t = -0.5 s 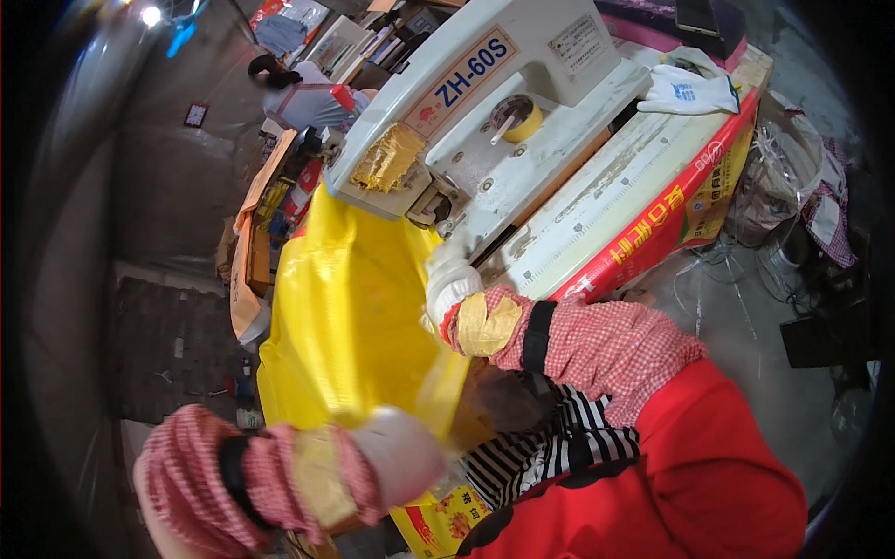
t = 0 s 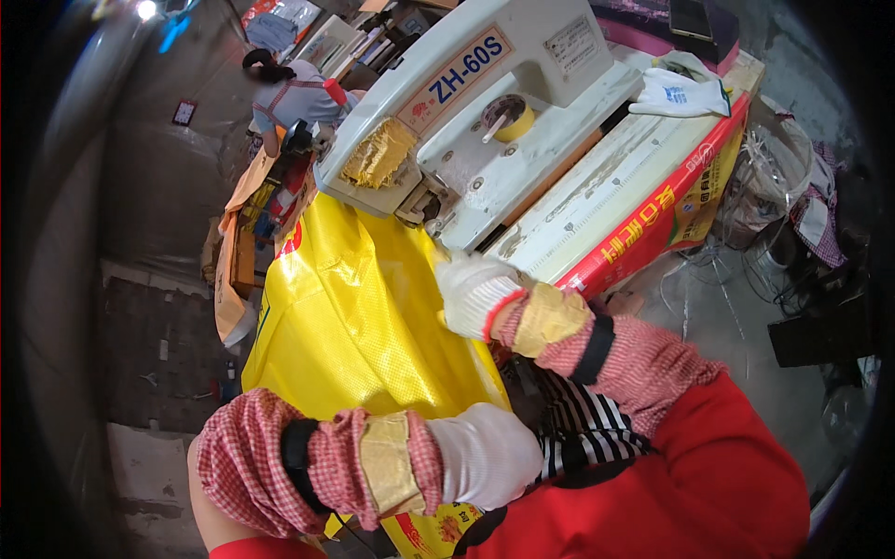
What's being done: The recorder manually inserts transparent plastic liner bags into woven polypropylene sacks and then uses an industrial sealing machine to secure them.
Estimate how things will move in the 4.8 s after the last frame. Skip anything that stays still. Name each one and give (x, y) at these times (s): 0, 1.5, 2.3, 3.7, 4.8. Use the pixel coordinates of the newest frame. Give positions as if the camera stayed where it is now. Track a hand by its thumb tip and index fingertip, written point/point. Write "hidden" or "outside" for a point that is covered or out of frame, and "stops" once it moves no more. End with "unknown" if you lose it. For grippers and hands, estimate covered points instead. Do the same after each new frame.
yellow woven sack with clear liner: (366, 319) (312, 267) (345, 292) (349, 323) (350, 326)
left hand: (510, 488)/(499, 478) (498, 405)/(494, 386) (547, 396)/(538, 387) (404, 317)/(391, 315) (441, 311)/(427, 305)
right hand: (448, 302)/(450, 285) (457, 265)/(453, 268) (465, 296)/(470, 273) (463, 280)/(464, 256) (448, 289)/(451, 252)

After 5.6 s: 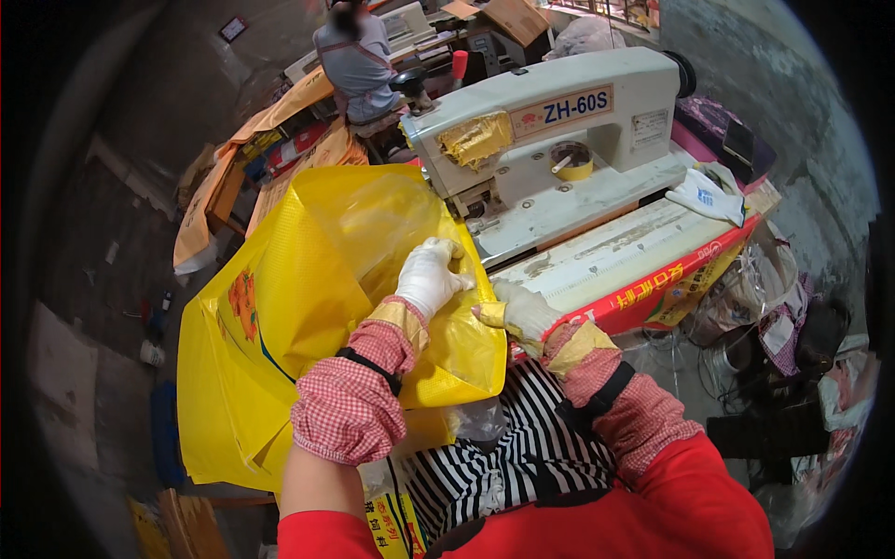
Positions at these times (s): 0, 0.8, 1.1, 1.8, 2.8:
yellow woven sack with clear liner: (358, 286) (359, 280) (357, 283) (339, 237) (281, 366)
left hand: (467, 279)/(455, 255) (441, 306)/(455, 272) (460, 324)/(467, 299) (443, 300)/(439, 300) (248, 446)/(259, 416)
right hand: (470, 306)/(469, 297) (492, 262)/(464, 278) (477, 268)/(462, 281) (458, 298)/(457, 310) (275, 295)/(248, 234)

